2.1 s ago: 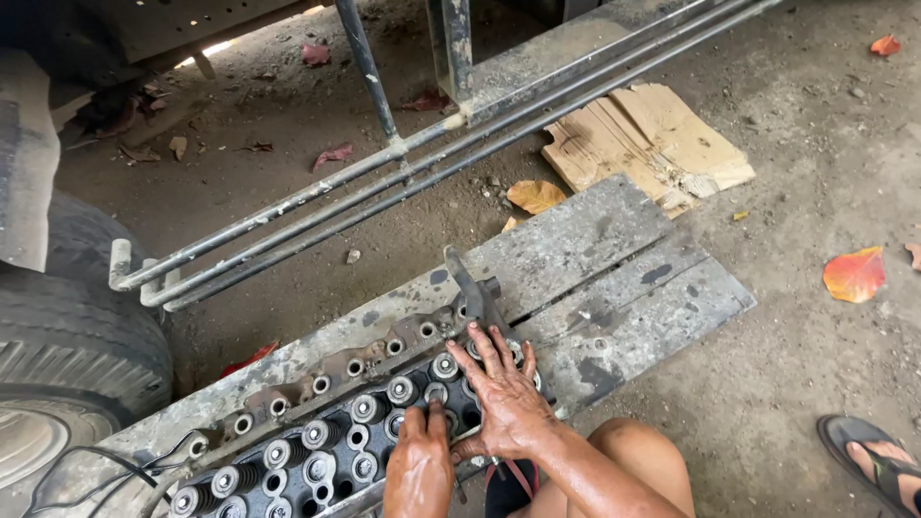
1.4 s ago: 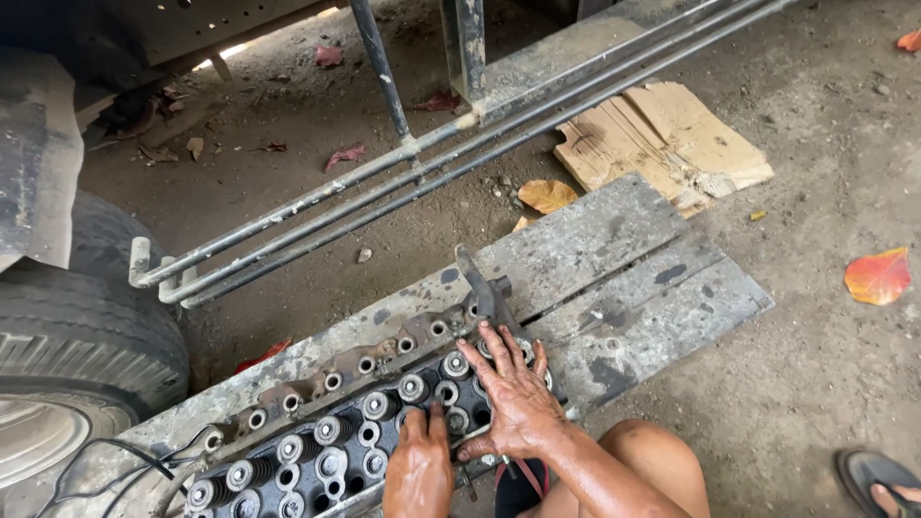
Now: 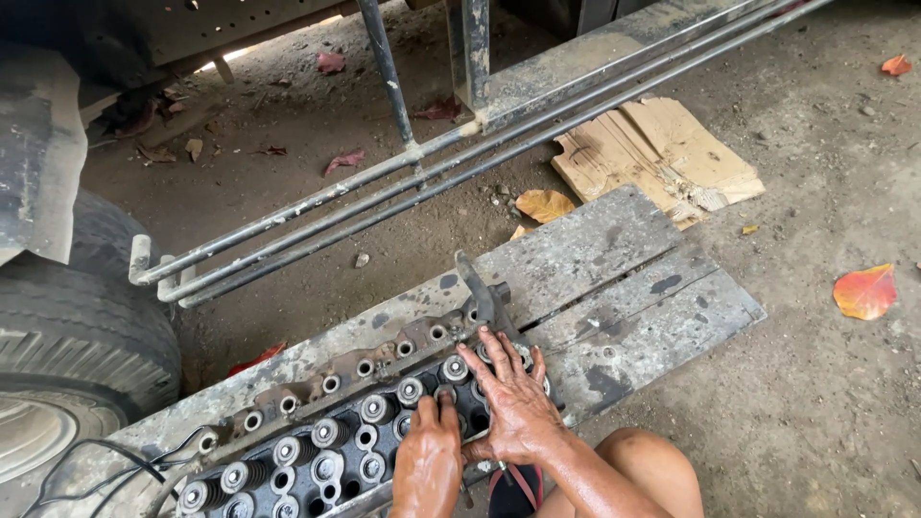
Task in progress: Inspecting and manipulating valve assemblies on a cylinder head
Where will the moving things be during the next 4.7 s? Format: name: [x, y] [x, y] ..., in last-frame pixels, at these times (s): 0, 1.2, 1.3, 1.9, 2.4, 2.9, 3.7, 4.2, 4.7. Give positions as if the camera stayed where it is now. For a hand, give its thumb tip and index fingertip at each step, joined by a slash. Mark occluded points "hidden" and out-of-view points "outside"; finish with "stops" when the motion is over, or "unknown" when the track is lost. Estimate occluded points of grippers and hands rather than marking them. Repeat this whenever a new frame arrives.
small flat metal scraper blade: hidden hidden hidden [402, 448] [419, 416] [427, 427] [427, 402] [412, 410] [391, 373]
left hand: [444, 431]/[440, 392] [438, 452]/[441, 409] [434, 454]/[438, 419] [415, 453]/[418, 438] [417, 436]/[413, 414] [424, 445]/[422, 421] [424, 424]/[419, 401] [412, 430]/[407, 410] [390, 405]/[393, 387]
right hand: [470, 458]/[462, 348] [452, 463]/[461, 350] [463, 427]/[465, 371] [479, 347]/[481, 354] [453, 362]/[448, 330] [454, 362]/[449, 330] [481, 387]/[463, 336] [430, 430]/[380, 363] [420, 384]/[363, 334]

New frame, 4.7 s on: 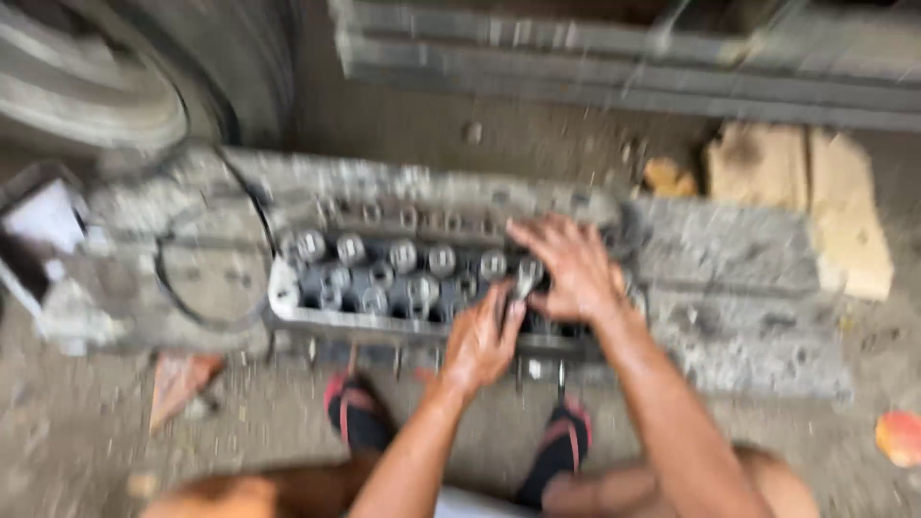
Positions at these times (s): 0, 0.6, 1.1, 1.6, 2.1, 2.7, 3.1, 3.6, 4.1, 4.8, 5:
small flat metal scraper blade: [525, 279] [523, 300] [525, 293] [530, 313] [530, 315] [529, 318] [529, 318] [527, 317] [367, 319] hidden hidden
left hand: [514, 306]/[515, 291] [519, 317]/[519, 296] [522, 311]/[518, 290] [526, 326]/[520, 306] [526, 331]/[522, 306] [524, 335]/[523, 309] [526, 336]/[524, 312] [526, 333]/[524, 310] [369, 331]/[358, 329] [371, 362]/[364, 372] [401, 378]/[399, 376]
right hand: [528, 302]/[510, 228] [538, 302]/[524, 244] [539, 300]/[528, 240] [542, 311]/[524, 247] [543, 315]/[525, 249] [529, 317]/[523, 253] [531, 319]/[524, 256] [526, 318]/[525, 254] [514, 311]/[522, 248] [434, 375]/[436, 286] [435, 377]/[436, 289]

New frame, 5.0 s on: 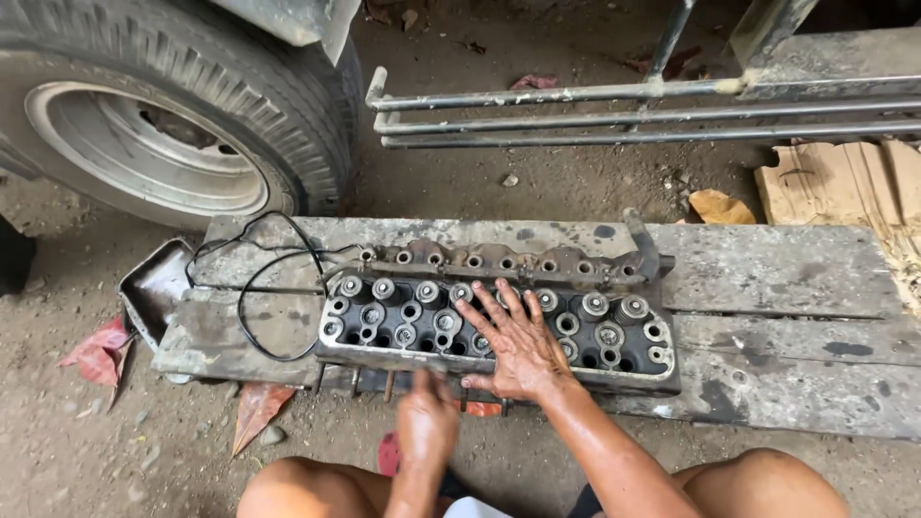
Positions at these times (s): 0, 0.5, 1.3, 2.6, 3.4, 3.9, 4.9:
small flat metal scraper blade: hidden hidden hidden [418, 370] [430, 365] [438, 361] [474, 370]
left hand: [438, 388]/[437, 386] [442, 374]/[441, 383] [438, 377]/[438, 382] [422, 376]/[421, 384] [435, 377]/[431, 373] [446, 372]/[443, 381] [457, 375]/[452, 374]
right hand: [468, 386]/[461, 302] [468, 387]/[465, 303] [469, 386]/[464, 299] [472, 386]/[465, 301] [482, 391]/[465, 303] [486, 387]/[465, 301] [494, 386]/[472, 304]

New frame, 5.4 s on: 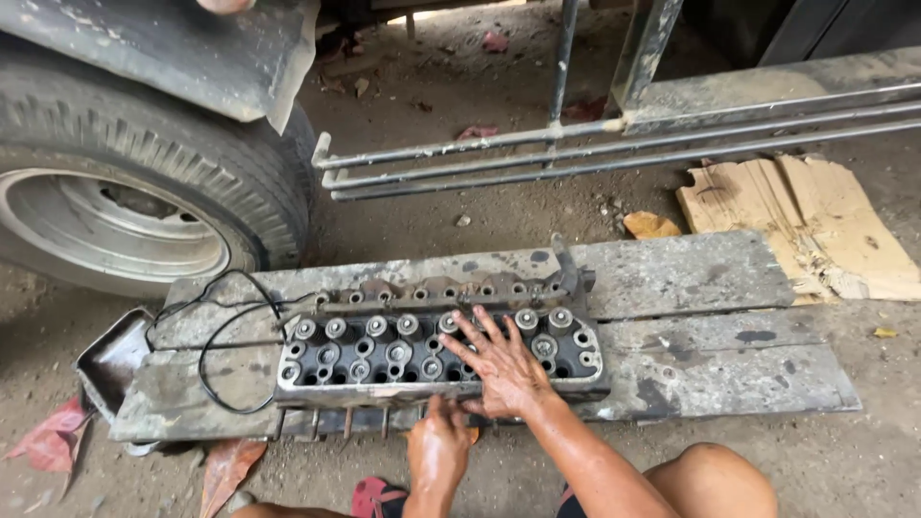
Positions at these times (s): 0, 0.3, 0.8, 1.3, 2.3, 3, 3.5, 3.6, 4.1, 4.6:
small flat metal scraper blade: [446, 399] [450, 397] [422, 397] [394, 397] hidden hidden hidden hidden hidden hidden
left hand: [454, 411]/[444, 408] [458, 407]/[449, 407] [401, 397]/[400, 408] [400, 409]/[391, 407] [437, 398]/[426, 396] [452, 407]/[443, 408] [464, 407]/[455, 404] [436, 398]/[427, 399] [453, 394]/[444, 396] [460, 403]/[450, 400]

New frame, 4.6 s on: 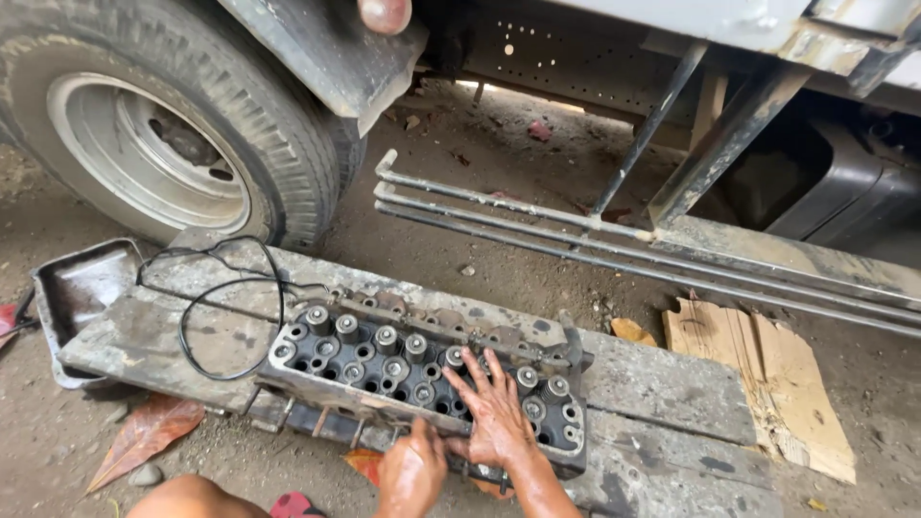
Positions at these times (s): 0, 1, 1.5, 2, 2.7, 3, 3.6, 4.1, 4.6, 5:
left hand: [434, 440]/[425, 434] [463, 447]/[456, 445] [378, 402]/[367, 412] [365, 410]/[351, 419] [359, 408]/[346, 422] [360, 410]/[348, 424] [353, 404]/[338, 417] [356, 400]/[344, 424] [346, 395]/[329, 407] [330, 389]/[313, 405]
right hand: [452, 447]/[446, 370] [463, 438]/[450, 373] [435, 423]/[451, 372] [376, 409]/[383, 353] [379, 414]/[383, 354] [382, 416]/[384, 355] [380, 415]/[385, 354] [385, 418]/[384, 359] stops

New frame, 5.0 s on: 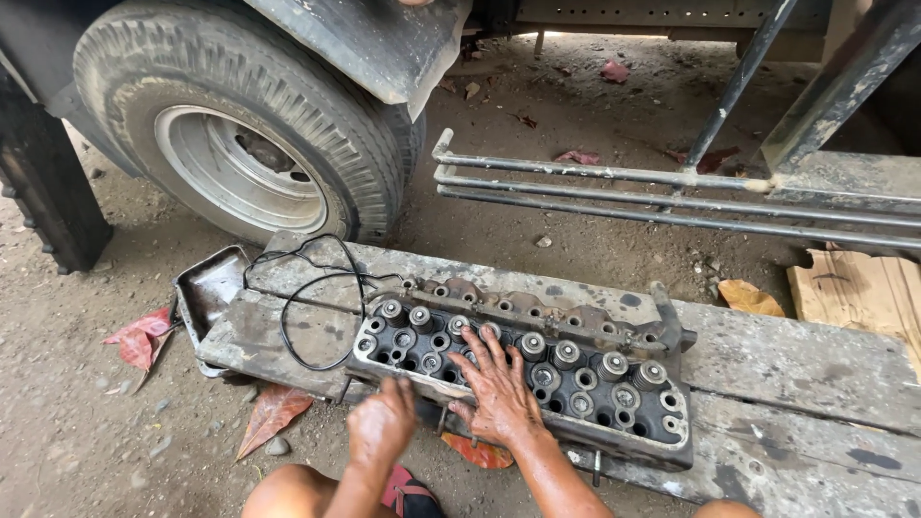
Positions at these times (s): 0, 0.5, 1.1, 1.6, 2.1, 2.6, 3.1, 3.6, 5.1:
left hand: [405, 383]/[392, 398] [401, 383]/[386, 401] [389, 383]/[378, 397] [355, 367]/[343, 383] [345, 366]/[343, 374] [368, 372]/[366, 383] [369, 373]/[363, 384] [368, 371]/[363, 381] [426, 401]/[422, 398]

